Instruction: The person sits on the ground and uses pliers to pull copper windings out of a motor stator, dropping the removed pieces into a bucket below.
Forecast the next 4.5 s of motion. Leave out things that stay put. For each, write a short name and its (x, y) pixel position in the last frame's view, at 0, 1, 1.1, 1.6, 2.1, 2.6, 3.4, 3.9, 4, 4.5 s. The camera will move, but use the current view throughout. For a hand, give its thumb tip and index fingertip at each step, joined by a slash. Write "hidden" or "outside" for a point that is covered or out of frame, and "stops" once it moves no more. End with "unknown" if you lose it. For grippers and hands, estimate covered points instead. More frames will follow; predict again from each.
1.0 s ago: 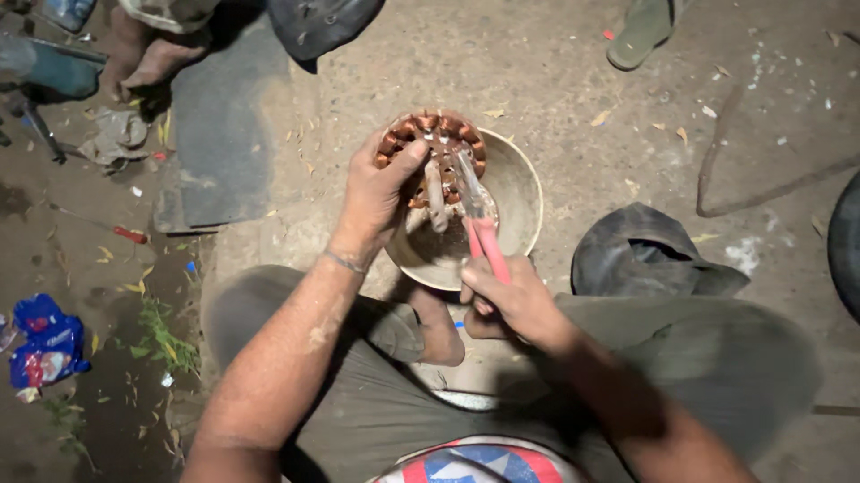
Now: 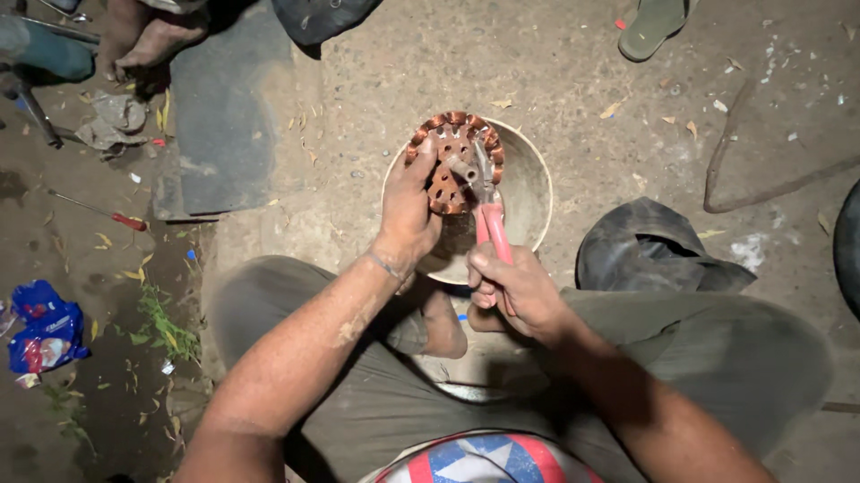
motor stator with copper windings: (454, 162) (447, 166) (443, 165) (436, 147) (434, 143) (438, 144) (454, 147) (438, 142) (438, 142) (445, 145)
pink-handled pliers: (489, 211) (489, 243) (485, 244) (487, 232) (474, 229) (493, 211) (493, 206) (491, 203) (494, 203) (485, 203)
left hand: (426, 146)/(438, 134) (420, 146)/(431, 140) (418, 144)/(428, 138) (408, 126)/(423, 117) (402, 125)/(420, 107) (407, 124)/(430, 94) (447, 156)/(437, 132) (426, 147)/(425, 106) (426, 147)/(427, 104) (436, 137)/(438, 111)
right hand: (479, 258)/(481, 275) (477, 295)/(467, 285) (481, 302)/(465, 282) (495, 302)/(466, 253) (498, 316)/(451, 261) (528, 266)/(504, 282) (478, 243)/(486, 212) (486, 262)/(466, 233) (508, 264)/(475, 240) (473, 259)/(478, 268)

